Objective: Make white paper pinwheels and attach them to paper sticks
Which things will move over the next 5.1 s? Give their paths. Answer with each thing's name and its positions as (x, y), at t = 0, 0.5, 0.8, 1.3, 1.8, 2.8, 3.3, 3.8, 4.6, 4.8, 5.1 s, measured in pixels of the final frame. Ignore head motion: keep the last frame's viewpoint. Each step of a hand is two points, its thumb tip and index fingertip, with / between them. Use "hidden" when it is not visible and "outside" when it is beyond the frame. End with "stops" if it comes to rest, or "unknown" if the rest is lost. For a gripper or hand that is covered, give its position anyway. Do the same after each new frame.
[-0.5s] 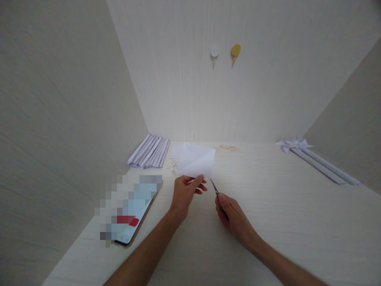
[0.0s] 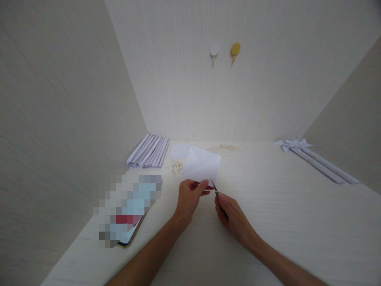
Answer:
creased white paper square: (201, 165) (201, 165) (201, 165) (201, 165) (202, 166) (208, 170) (208, 170) (210, 172) (192, 157) (189, 159) (199, 163)
left hand: (210, 179)/(210, 184) (210, 180)/(211, 184) (210, 181)/(209, 185) (210, 180)/(210, 185) (210, 181)/(211, 185) (216, 186)/(216, 189) (216, 187)/(217, 190) (218, 189)/(218, 189) (192, 171)/(187, 179) (197, 172)/(195, 178) (205, 176)/(205, 183)

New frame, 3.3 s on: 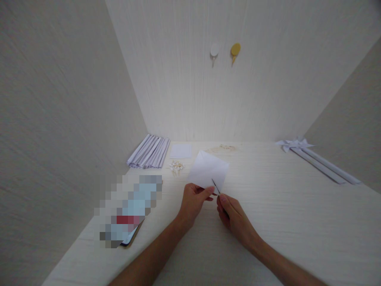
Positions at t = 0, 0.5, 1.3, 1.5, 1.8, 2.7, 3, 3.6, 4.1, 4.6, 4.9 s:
creased white paper square: (208, 171) (211, 172) (192, 158) (189, 160) (199, 164) (202, 166) (203, 166) (203, 166) (204, 167) (212, 171) (212, 172)
left hand: (217, 187)/(217, 190) (219, 190)/(219, 190) (192, 171)/(188, 180) (197, 173)/(196, 178) (206, 177)/(206, 183) (208, 178)/(208, 186) (208, 179)/(209, 186) (209, 180)/(209, 188) (211, 181)/(211, 189) (217, 186)/(215, 194) (217, 187)/(216, 194)

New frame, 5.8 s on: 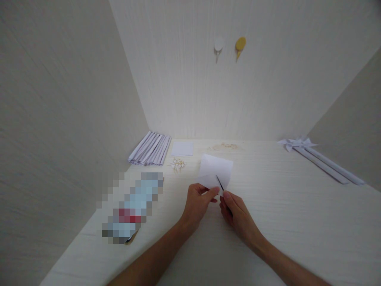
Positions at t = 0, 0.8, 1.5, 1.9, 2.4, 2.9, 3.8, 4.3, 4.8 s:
creased white paper square: (215, 172) (212, 172) (206, 171) (209, 176) (201, 174) (206, 174) (210, 176) (208, 178) (191, 169)
small metal thread snips: (224, 191) (220, 193) (238, 188) (232, 190) (246, 186) (236, 191) (237, 190) (237, 189) (217, 195)
left hand: (221, 188)/(222, 191) (212, 180)/(211, 182) (208, 178)/(205, 175) (215, 184)/(213, 182) (212, 181)/(208, 179) (217, 184)/(212, 187) (220, 189)/(217, 187) (216, 186)/(216, 186) (201, 173)/(200, 171)
right hand: (223, 190)/(225, 207) (220, 193)/(220, 208) (219, 190)/(223, 189) (218, 192)/(223, 200) (228, 186)/(229, 190) (216, 194)/(219, 197) (219, 191)/(226, 197) (220, 190)/(224, 195) (216, 195)/(216, 211)

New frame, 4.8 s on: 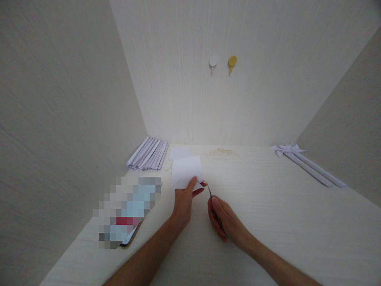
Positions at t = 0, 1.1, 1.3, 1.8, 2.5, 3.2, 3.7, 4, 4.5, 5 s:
creased white paper square: (188, 173) (191, 174) (191, 175) (191, 174) (192, 173) (207, 180) (209, 184) (200, 179) stops
small metal thread snips: (212, 198) (211, 199) (211, 198) (211, 199) (223, 193) (229, 193) (243, 189) (229, 194) stops
left hand: (197, 177)/(196, 175) (200, 179)/(202, 179) (200, 179)/(202, 179) (200, 179)/(201, 178) (202, 179)/(200, 178) (202, 180)/(203, 181) (216, 194)/(214, 189) (211, 187)/(207, 186) (211, 188)/(208, 190) (212, 189)/(207, 193)
right hand: (211, 198)/(211, 213) (212, 198)/(213, 217) (211, 197)/(213, 217) (212, 197)/(214, 216) (213, 195)/(217, 205) (212, 196)/(221, 201) (228, 185)/(230, 192) (213, 195)/(214, 199) (214, 199)/(213, 200) (212, 199)/(212, 198)

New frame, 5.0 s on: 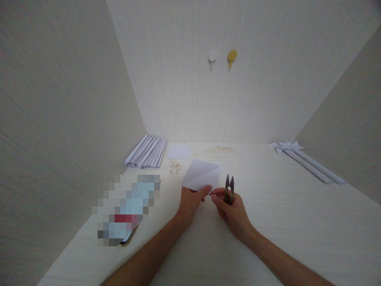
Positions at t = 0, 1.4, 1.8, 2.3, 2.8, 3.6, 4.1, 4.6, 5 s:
creased white paper square: (201, 176) (205, 178) (206, 179) (205, 180) (190, 171) (192, 171) (192, 171) (192, 171) (200, 176)
small metal thread snips: (229, 191) (232, 190) (232, 190) (233, 190) (217, 196) (212, 197) (212, 196) (212, 196) (226, 190)
left hand: (212, 186)/(207, 190) (213, 187)/(211, 189) (213, 187)/(210, 192) (213, 188)/(210, 198) (201, 178)/(199, 176) (203, 178)/(202, 176) (202, 179)/(201, 173) (203, 178)/(202, 177) (209, 184)/(206, 186)
right hand: (211, 196)/(211, 196) (215, 190)/(218, 196) (216, 190)/(219, 196) (217, 190)/(222, 196) (218, 190)/(210, 200) (212, 193)/(212, 212) (212, 193)/(212, 212) (211, 193)/(213, 211) (211, 193)/(214, 194)

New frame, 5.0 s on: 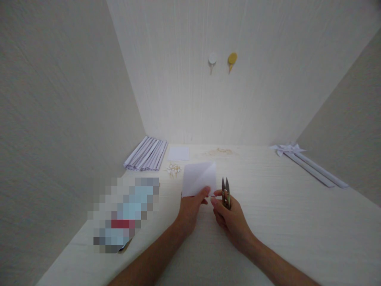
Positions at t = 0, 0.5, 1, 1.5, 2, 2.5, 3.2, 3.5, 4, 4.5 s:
creased white paper square: (199, 180) (207, 181) (198, 182) (197, 179) (201, 181) (202, 181) (191, 174) (187, 174) (190, 174) (190, 175)
small metal thread snips: (226, 195) (238, 190) (226, 196) (227, 194) (229, 193) (229, 193) (219, 197) (209, 200) stops
left hand: (209, 188)/(206, 190) (208, 187)/(208, 188) (209, 187)/(205, 187) (208, 187)/(204, 189) (211, 190)/(207, 196) (211, 190)/(207, 193) (201, 181)/(196, 176) (199, 178)/(198, 177) (202, 181)/(200, 179) (202, 181)/(200, 180)
right hand: (211, 197)/(214, 199) (222, 188)/(227, 193) (209, 198)/(215, 201) (212, 196)/(212, 198) (212, 195)/(216, 199) (213, 194)/(217, 199) (219, 191)/(213, 204) (211, 199)/(210, 218) stops

